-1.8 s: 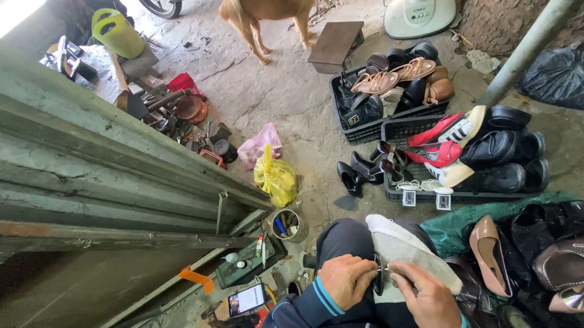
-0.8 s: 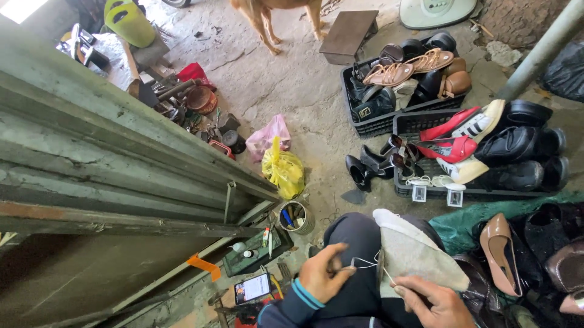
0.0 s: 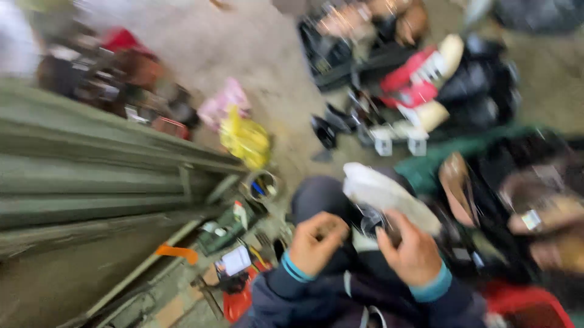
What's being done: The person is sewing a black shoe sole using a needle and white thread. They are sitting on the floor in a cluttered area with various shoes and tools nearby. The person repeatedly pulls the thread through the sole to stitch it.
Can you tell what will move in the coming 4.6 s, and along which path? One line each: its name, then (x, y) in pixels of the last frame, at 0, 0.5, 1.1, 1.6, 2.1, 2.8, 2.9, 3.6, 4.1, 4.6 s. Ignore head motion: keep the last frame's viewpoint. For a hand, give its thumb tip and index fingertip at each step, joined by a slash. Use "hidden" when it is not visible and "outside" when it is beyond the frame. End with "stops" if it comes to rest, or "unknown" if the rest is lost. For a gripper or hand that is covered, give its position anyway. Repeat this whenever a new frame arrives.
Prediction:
black shoe sole with white stitching: (371, 221) (370, 216) (368, 216) (378, 221) (380, 219) (356, 223) (356, 223) (360, 231) (364, 227) (384, 220)
sewing needle awl: (351, 234) (371, 233) (384, 240) (369, 210) (384, 230) (298, 229) (326, 236) (352, 229) (363, 232) (344, 214)
white thread: (367, 224) (379, 221) (388, 227) (384, 214) (390, 230) (334, 225) (339, 221) (375, 228) hidden hidden
left hand: (344, 229)/(346, 230) (372, 234)/(370, 230) (386, 249)/(381, 252) (369, 211)/(362, 211) (375, 218)/(379, 217) (300, 235)/(301, 229) (326, 230)/(328, 213) (353, 231)/(358, 228) (364, 230)/(368, 228) (333, 226)/(341, 219)
right hand: (381, 233)/(385, 212) (391, 232)/(393, 217) (397, 222)/(397, 225) (400, 223)/(398, 229) (399, 224)/(397, 227) (440, 219)/(448, 208) (405, 221)/(409, 208) (371, 240)/(370, 222) (365, 244)/(381, 250) (415, 231)/(418, 216)

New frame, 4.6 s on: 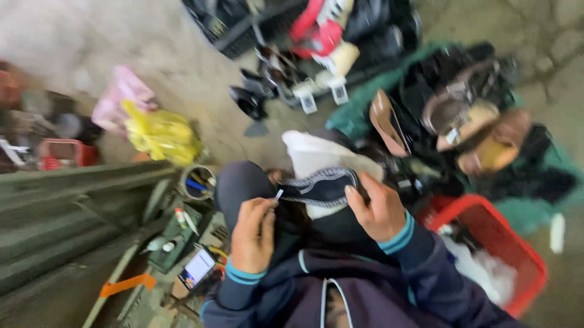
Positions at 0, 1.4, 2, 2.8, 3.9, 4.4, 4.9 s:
black shoe sole with white stitching: (319, 188) (315, 182) (308, 183) (298, 196) (295, 201) (291, 200) (273, 208)
sewing needle awl: (277, 197) (340, 178) (312, 178) (297, 186) (298, 188) (247, 216) (265, 209)
white thread: hidden (325, 174) hidden hidden (309, 181) (270, 203) (293, 201)
left hand: (269, 214)/(275, 203) (320, 200)/(336, 185) (290, 196)/(311, 183) (286, 197)/(295, 183) (289, 197)/(292, 187) (265, 214)/(241, 236) (261, 210)/(254, 233)
right hand: (350, 189)/(350, 171) (348, 185)/(348, 181) (320, 189)/(325, 194) (357, 159)/(356, 147) (317, 191)/(307, 175) (309, 201)/(299, 179) (329, 224)/(322, 230)

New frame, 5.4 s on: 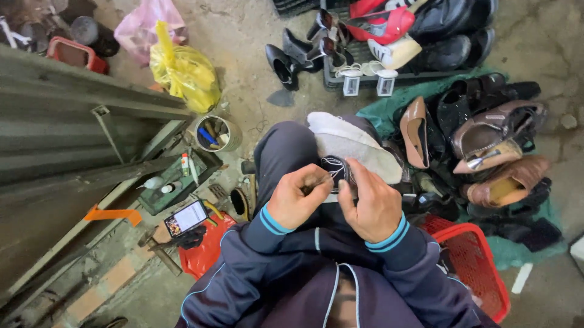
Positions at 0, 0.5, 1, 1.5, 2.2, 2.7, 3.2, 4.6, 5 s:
black shoe sole with white stitching: (336, 173) (343, 174) (353, 173) (351, 172) (355, 173) (355, 171) (355, 179) (376, 169) (349, 168)
sewing needle awl: (327, 179) (331, 172) (345, 162) (343, 172) (345, 190) (346, 192) (319, 160) (378, 163) (340, 159)
white thread: (334, 171) (342, 166) (350, 171) (347, 175) (372, 172) (354, 184) (361, 167) hidden hidden
left hand: (328, 183)/(331, 182) (342, 173)/(334, 177) (334, 170)/(346, 165) (339, 184)/(340, 187) (344, 196)/(344, 198) (345, 195)/(349, 194) (305, 182)/(315, 165) (354, 180)/(372, 168) (314, 175)/(336, 160)
right hand: (343, 180)/(348, 159) (352, 179)/(349, 159) (358, 180)/(356, 161) (356, 180)/(354, 167) (432, 179)/(412, 177) (357, 189)/(371, 195) (388, 174)/(391, 184) (383, 170)/(383, 169) (347, 169)/(350, 167)

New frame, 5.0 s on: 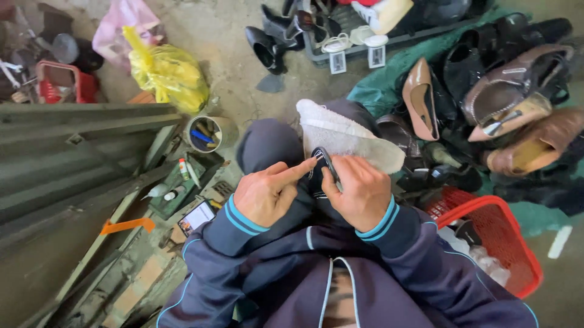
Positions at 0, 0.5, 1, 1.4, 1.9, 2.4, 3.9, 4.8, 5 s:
black shoe sole with white stitching: (320, 173) (316, 179) (304, 204) (297, 201) (300, 174) (300, 169) (294, 164) (306, 169) (311, 169)
sewing needle awl: (317, 159) (306, 166) (297, 173) (294, 168) hidden hidden (288, 158) (290, 139) (299, 150)
white thread: hidden hidden (345, 158) (306, 166) hidden hidden (291, 155) (300, 144) (306, 146)
left hand: (291, 180)/(313, 161) (295, 172)/(321, 156) (279, 188)/(291, 175) (288, 176)/(291, 166) (292, 154)/(293, 150) (292, 149)/(289, 155) (287, 165)/(281, 159) (290, 139)/(286, 144) (296, 153)/(299, 148)
right hand: (327, 167)/(331, 163) (323, 170)/(326, 164) (383, 142)/(389, 136) (319, 177)/(316, 171) (309, 150)/(303, 140) (311, 153)/(287, 135) (294, 173)/(295, 139) (318, 155)/(331, 167) (322, 155)/(335, 167)

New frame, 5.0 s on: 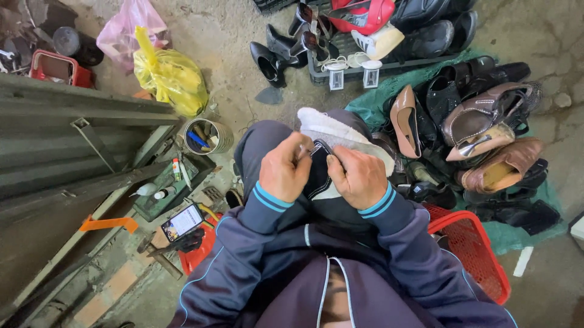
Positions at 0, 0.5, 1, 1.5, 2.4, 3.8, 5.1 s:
black shoe sole with white stitching: (318, 169) (323, 170) (318, 168) (322, 166) (332, 173) (330, 170) (313, 173)
sewing needle awl: (308, 150) (325, 154) (315, 187) (321, 185) (303, 156) (329, 151) (315, 152)
white thread: (315, 148) (330, 152) (317, 171) (329, 161) hidden hidden (319, 154)
left hand: (305, 154)/(308, 148) (313, 152)/(314, 150) (314, 194)/(316, 194) (320, 189)/(322, 189) (289, 179)/(299, 165) (302, 169)/(325, 154) (308, 161)/(308, 152)
right hand: (330, 156)/(340, 170) (333, 155)/(343, 170) (353, 145)/(352, 156) (369, 162)/(366, 160) (359, 159)/(368, 176) (337, 162)/(343, 163) (323, 164)/(322, 156)

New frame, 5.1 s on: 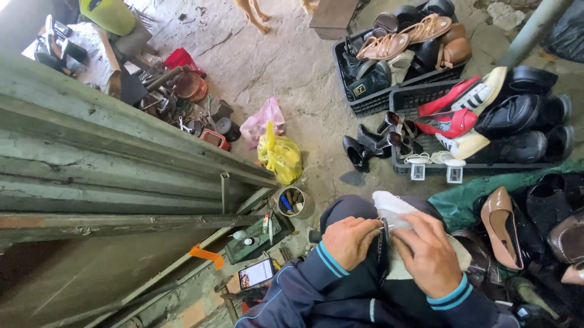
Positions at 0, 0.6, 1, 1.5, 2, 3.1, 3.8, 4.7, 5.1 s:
black shoe sole with white stitching: (382, 244) (378, 247) (378, 240) (379, 238) (373, 236) (392, 231) (394, 226) (400, 234) (383, 233)
sewing needle awl: (386, 225) (382, 230) (361, 228) (339, 227) (355, 226) (384, 227) (392, 238) (400, 229) (376, 227)
white thread: (391, 229) (390, 231) (375, 228) (357, 224) (365, 220) (392, 225) (395, 226) (403, 228) (383, 223)
left hand: (378, 231)/(380, 224) (374, 232)/(374, 230) (376, 222)/(374, 223) (360, 230)/(328, 239) (361, 231)/(350, 238) (386, 232)/(384, 227) (390, 240)/(385, 244) (393, 220)/(396, 209) (375, 228)/(373, 229)
right hand: (393, 239)/(393, 232) (395, 236)/(390, 224) (397, 233)/(378, 208) (386, 234)/(374, 217) (433, 222)/(431, 207) (399, 234)/(397, 217) (408, 226)/(403, 201) (411, 230)/(413, 240) (389, 230)/(394, 239)

